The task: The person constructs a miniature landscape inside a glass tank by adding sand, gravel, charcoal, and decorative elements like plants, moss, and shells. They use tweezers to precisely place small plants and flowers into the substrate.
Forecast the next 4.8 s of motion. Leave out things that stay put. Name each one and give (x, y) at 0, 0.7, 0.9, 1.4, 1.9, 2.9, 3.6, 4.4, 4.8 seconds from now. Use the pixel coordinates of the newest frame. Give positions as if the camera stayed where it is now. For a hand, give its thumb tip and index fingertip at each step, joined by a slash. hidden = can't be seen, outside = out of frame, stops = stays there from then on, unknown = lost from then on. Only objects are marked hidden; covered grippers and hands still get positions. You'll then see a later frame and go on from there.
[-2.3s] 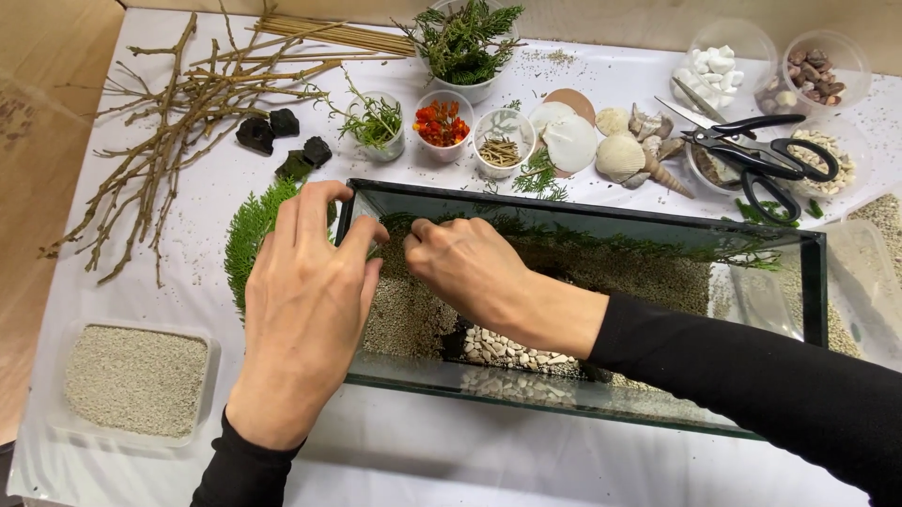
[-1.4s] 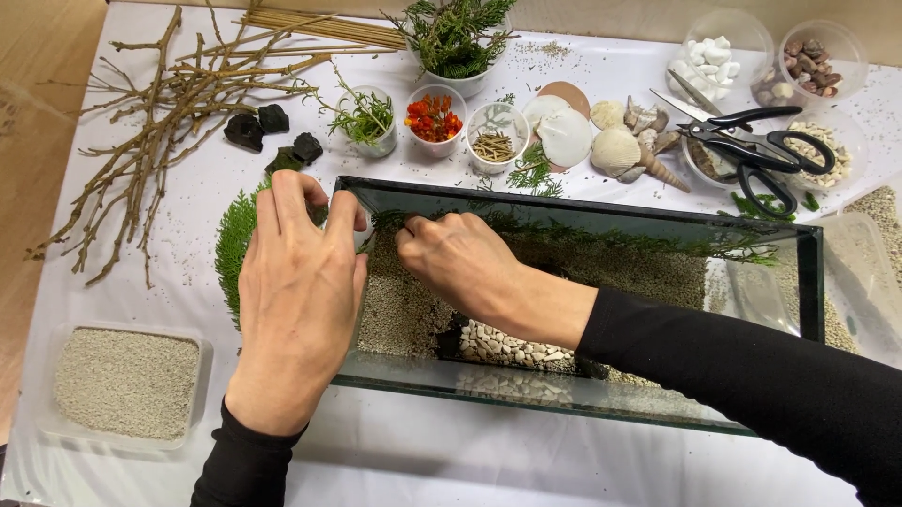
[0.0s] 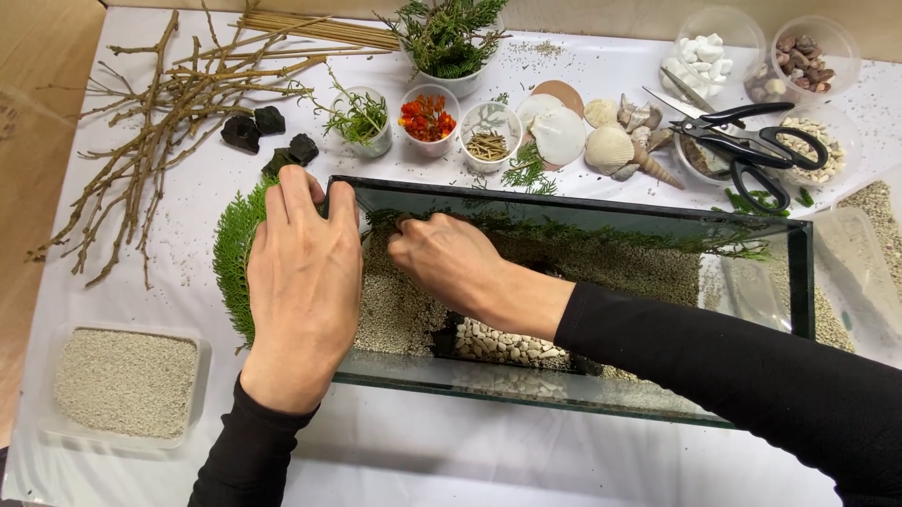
left hand: (318, 224)/(332, 215) (330, 225)/(336, 216) (330, 227)/(337, 218) (355, 238)/(347, 228) (349, 236)/(339, 229) (346, 235)/(338, 226) (349, 249)/(340, 242) (340, 249)/(337, 255) (339, 246)/(341, 242)

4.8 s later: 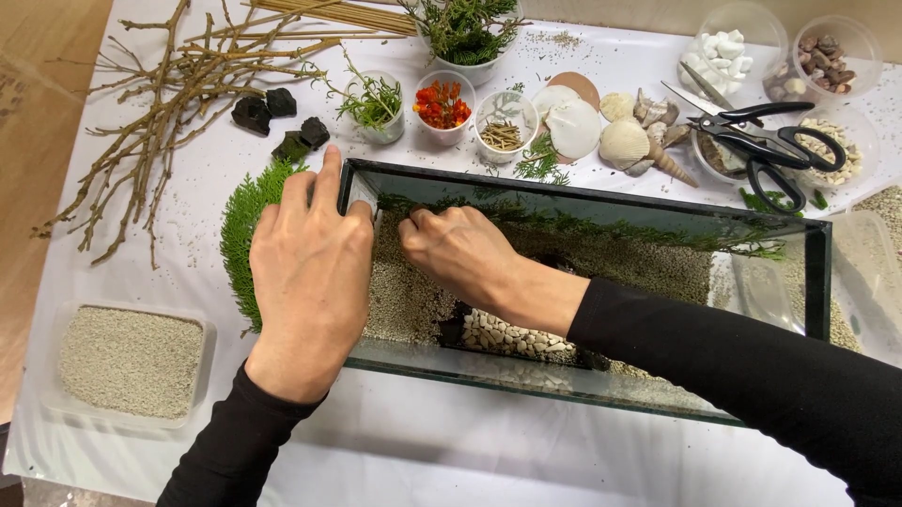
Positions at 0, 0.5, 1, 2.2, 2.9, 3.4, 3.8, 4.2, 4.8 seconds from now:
left hand: (350, 230)/(352, 227) (341, 237)/(353, 212) (349, 232)/(355, 215) (348, 228)/(353, 204) (341, 223)/(355, 206) (343, 219)/(355, 202) (342, 215)/(355, 205) (342, 215)/(354, 214) (344, 216)/(354, 216)
right hand: (431, 232)/(426, 238) (428, 230)/(424, 240) (425, 234)/(425, 238) (434, 233)/(443, 257) (426, 222)/(444, 246) (424, 231)/(434, 243) (425, 228)/(432, 245) (410, 225)/(430, 247) (404, 232)/(432, 258)

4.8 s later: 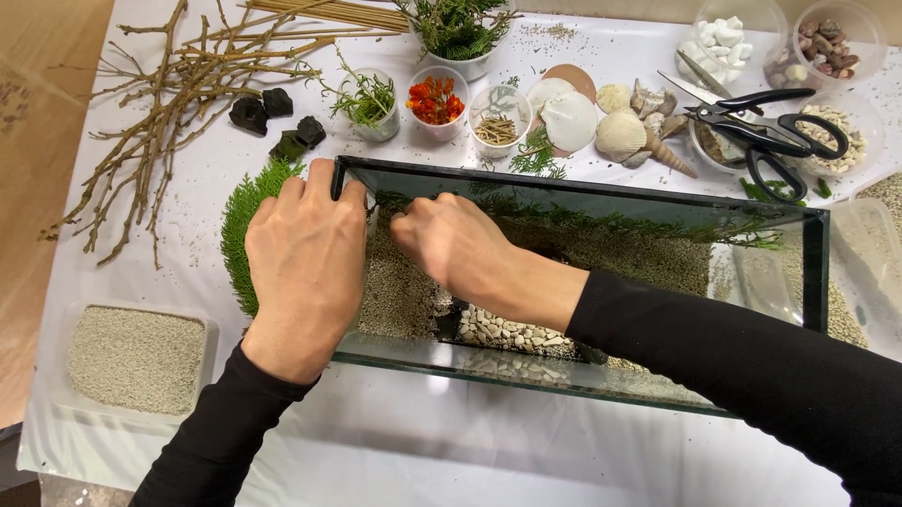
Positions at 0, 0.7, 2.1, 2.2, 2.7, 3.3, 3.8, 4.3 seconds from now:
metal tweezers: hidden hidden (720, 132) (680, 91) (499, 14) outside (651, 95) (831, 302)
small green conifer sprig: hidden hidden hidden hidden (474, 13) outside (543, 65) (890, 249)
left hand: (337, 215)/(346, 215) (335, 203)/(345, 199) (375, 187)/(372, 157) (381, 188)/(374, 157) (389, 199)/(372, 164) (387, 199)/(371, 166) (389, 199)/(372, 165) (448, 229)/(432, 171)
right hand: (398, 231)/(426, 256) (425, 233)/(444, 245) (702, 141)/(674, 112) (662, 111)/(650, 87) (514, 23)/(517, 25) outside (598, 125)/(591, 113) (777, 305)/(777, 271)

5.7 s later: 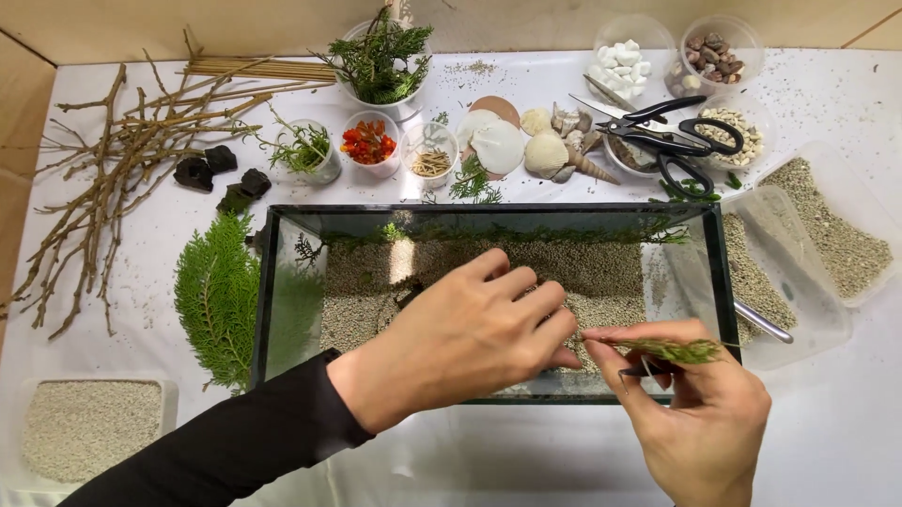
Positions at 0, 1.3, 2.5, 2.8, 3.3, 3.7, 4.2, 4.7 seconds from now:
metal tweezers: (641, 369) (630, 359) (637, 349) (625, 341) (602, 324) (656, 351) hidden hidden
small green conifer sprig: (662, 348) (585, 289) (581, 293) (583, 296) (583, 297) (590, 311) (670, 276) (658, 261)
left hand: (590, 362)/(539, 328) (492, 286)/(495, 310) (490, 277)/(491, 297) (491, 278)/(492, 298) (490, 276)/(488, 294) (492, 273)/(503, 274) (547, 298)/(539, 304) (588, 288)/(626, 266)
right hand: (594, 344)/(601, 337) (616, 369)/(602, 340) (636, 359)/(623, 338) (617, 347)/(617, 337) (611, 336)/(602, 319) (626, 346)/(620, 340) (689, 301)/(696, 313) (711, 312)/(691, 323)

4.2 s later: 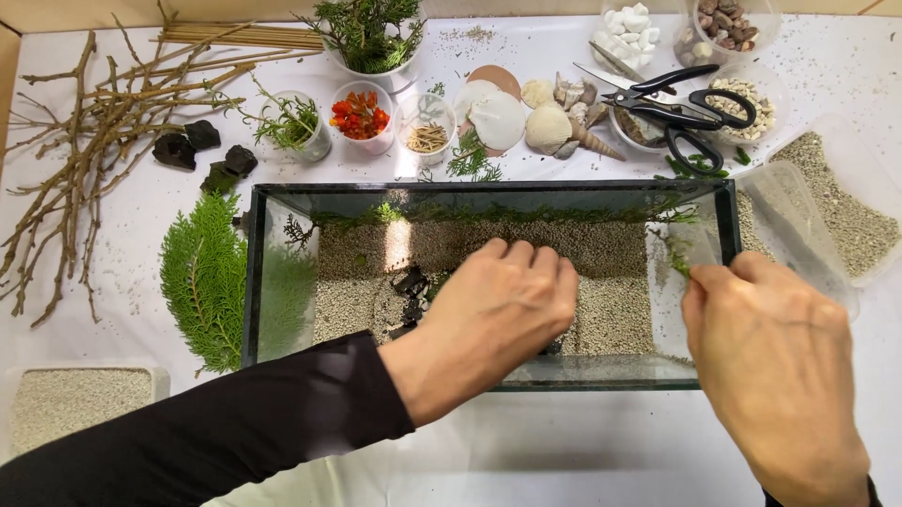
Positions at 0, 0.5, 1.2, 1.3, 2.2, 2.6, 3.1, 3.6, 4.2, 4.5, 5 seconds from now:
metal tweezers: hidden hidden hidden hidden hidden hidden (662, 255) (664, 254) (674, 284) (675, 284) (663, 288)
small green conifer sprig: (675, 256) (661, 240) (654, 233) (653, 233) (648, 225) (649, 225) (653, 239) stops
left hand: (548, 280)/(539, 287) (589, 269)/(628, 246) (622, 260)/(605, 274) (619, 259)/(603, 278) (613, 254)/(597, 270) (611, 255)/(594, 270) (619, 253)/(600, 274) (617, 256)/(651, 232) (613, 254)/(620, 250) (611, 257)/(617, 249) (615, 247)/(626, 242)
right hand: (694, 283)/(701, 295) (715, 293)/(694, 305) (705, 287)/(680, 296) (707, 289)/(682, 295) (691, 271)/(673, 287) (709, 277)/(685, 292) (715, 273)/(709, 301) (719, 272)/(713, 300) (683, 302)/(727, 327) (686, 299)/(729, 329) (685, 307)/(715, 334)

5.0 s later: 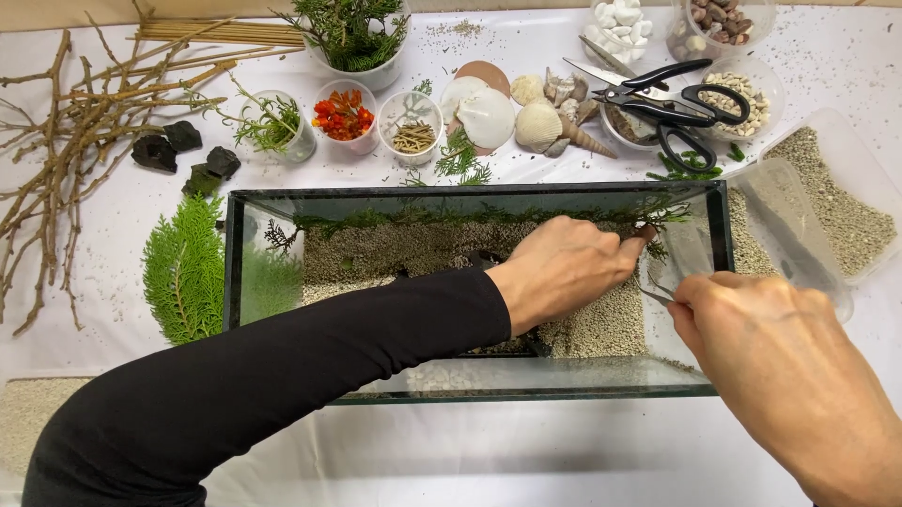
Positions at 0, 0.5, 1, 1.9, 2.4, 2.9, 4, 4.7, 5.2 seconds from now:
metal tweezers: (660, 293) (652, 287) (683, 301) (678, 312) (678, 265) (678, 248) (700, 313) (651, 267) (643, 255)
left hand: (610, 250)/(622, 244) (595, 258)/(591, 255) (594, 257)/(594, 258) (603, 262)/(580, 267) (554, 250)/(537, 264) (602, 244)/(624, 235) (596, 254)/(657, 242) (578, 244)/(570, 261) (551, 241)/(544, 258)
right hand: (681, 313)/(712, 340) (692, 326)/(689, 307) (715, 320)/(704, 297) (707, 329)/(698, 313) (676, 271)/(682, 269) (687, 250)/(690, 246) (730, 322)/(721, 307) (694, 287)/(690, 309) (698, 279)/(692, 298)

